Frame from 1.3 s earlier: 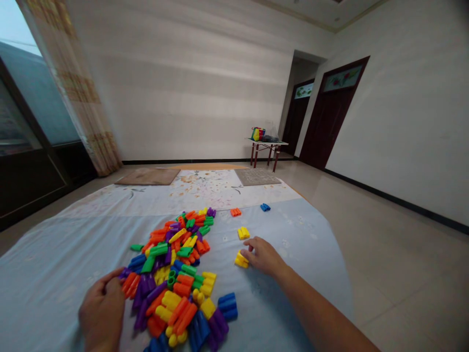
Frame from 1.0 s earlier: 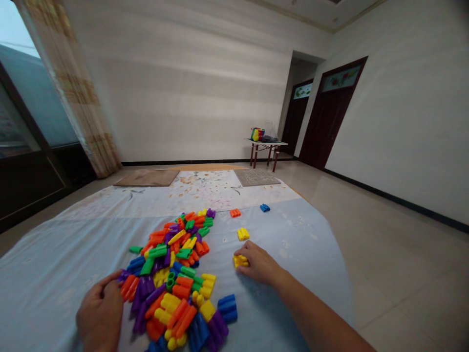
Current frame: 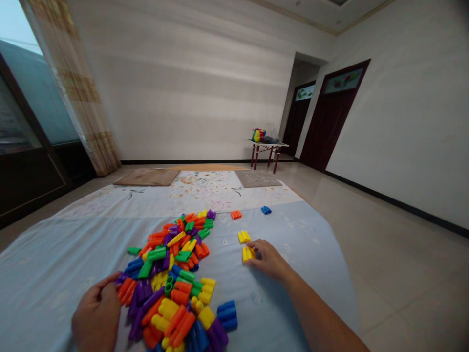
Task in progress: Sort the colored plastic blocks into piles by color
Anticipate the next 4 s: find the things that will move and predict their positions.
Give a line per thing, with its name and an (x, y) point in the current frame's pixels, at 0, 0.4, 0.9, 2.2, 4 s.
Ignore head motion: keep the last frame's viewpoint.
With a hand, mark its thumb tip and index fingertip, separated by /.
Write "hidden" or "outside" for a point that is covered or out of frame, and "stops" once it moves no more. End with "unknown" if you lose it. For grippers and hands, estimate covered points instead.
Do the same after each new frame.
orange three-peg block: hidden hidden hidden (212, 257) (234, 216)
right hand: (251, 262)/(245, 247) (253, 258)/(246, 245) (252, 255)/(246, 245) (219, 253)/(211, 250) (245, 218)/(240, 213)

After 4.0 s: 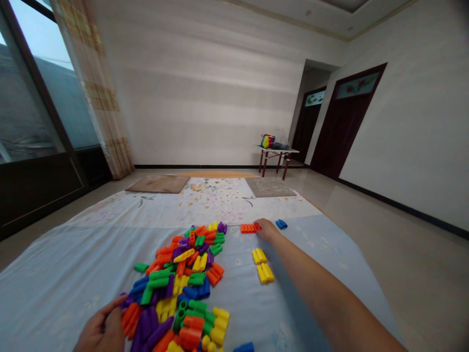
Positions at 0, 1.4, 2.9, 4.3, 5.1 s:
orange three-peg block: (257, 227) (257, 227) (241, 227) stops
right hand: (259, 232)/(254, 225) (227, 260)/(222, 253) (249, 228)/(248, 230) (191, 272)/(188, 270) (215, 239)/(212, 229)

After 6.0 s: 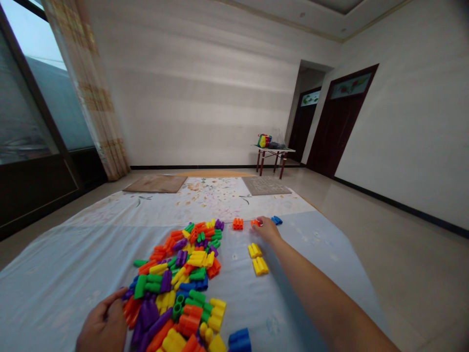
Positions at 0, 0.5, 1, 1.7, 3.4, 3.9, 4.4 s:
orange plastic block: (256, 223) hidden hidden (237, 224) (254, 225) stops
right hand: (255, 227)/(257, 221) (246, 222)/(247, 215) (238, 229)/(235, 220) (238, 232)/(232, 218) (277, 257)/(272, 243) (272, 251)/(267, 236) (261, 253)/(255, 250)

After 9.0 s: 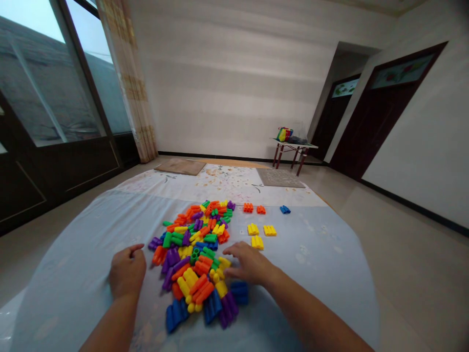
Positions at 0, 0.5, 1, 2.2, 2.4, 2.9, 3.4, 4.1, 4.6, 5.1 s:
yellow three-peg block: (224, 266) (230, 260) (236, 255) (273, 227) stops
green three-peg block: (214, 263) (219, 260) (222, 256) (222, 252) stops
purple three-peg block: (228, 308) (228, 308) (228, 308) (228, 308) (228, 308) (228, 308) (230, 307) (238, 262) (246, 255) (254, 260)
yellow two-peg block: (221, 288) (221, 288) (221, 288) (221, 288) (221, 288) (221, 288) (221, 289) (228, 256) (218, 249) (237, 257)
left hand: (137, 251)/(143, 247) (135, 248)/(136, 241) (224, 255)/(225, 248) (160, 241)/(162, 239) (159, 240)/(162, 239) (159, 242)/(163, 238) (158, 244)/(163, 239) (187, 245)/(189, 231) (229, 250)/(228, 247) (194, 231)/(193, 227)
right hand: (227, 273)/(224, 257) (233, 266)/(225, 249) (240, 255)/(236, 244) (273, 235)/(267, 222) (275, 230)/(267, 219) (271, 231)/(263, 217) (238, 319)/(226, 288) (244, 267)/(236, 253) (253, 259)/(246, 249) (253, 267)/(249, 252)

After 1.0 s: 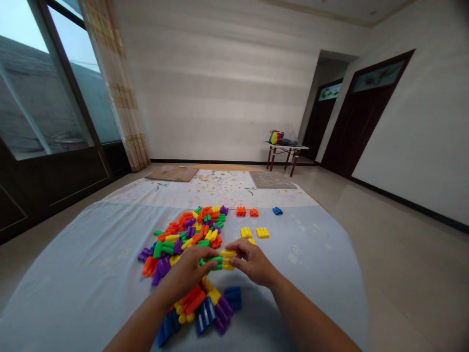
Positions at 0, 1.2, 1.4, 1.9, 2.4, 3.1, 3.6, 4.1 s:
yellow three-peg block: (229, 259) (266, 229) stops
purple three-peg block: (222, 314) (222, 314) (222, 314) (222, 314) (224, 314) (232, 266) (240, 259) (248, 263)
yellow two-peg block: (214, 294) (214, 294) (214, 294) (214, 294) (215, 296) (221, 262) (211, 255) (231, 262)
left hand: (215, 261)/(217, 253) (150, 251)/(153, 249) (150, 250)/(153, 249) (150, 253)/(154, 248) (149, 255)/(154, 249) (178, 253)/(180, 239) (220, 255)/(220, 252) (185, 239)/(185, 234)
right hand: (232, 260)/(228, 249) (266, 237)/(259, 225) (268, 232)/(260, 221) (264, 233)/(256, 220) (231, 325)/(219, 294) (237, 271)/(229, 258) (245, 262)/(238, 253) (246, 270)/(242, 256)

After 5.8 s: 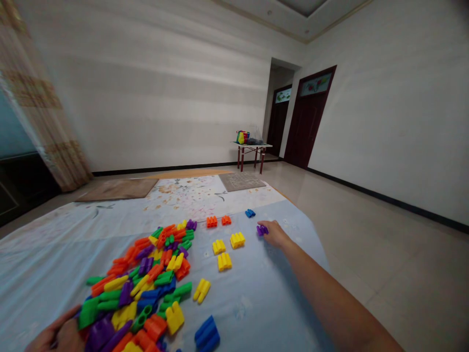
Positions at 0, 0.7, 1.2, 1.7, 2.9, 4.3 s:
right hand: (267, 235)/(257, 225) (260, 235)/(260, 227) (251, 230)/(252, 221) (258, 233)/(262, 226) (253, 232)/(254, 222) (224, 249)/(218, 235)

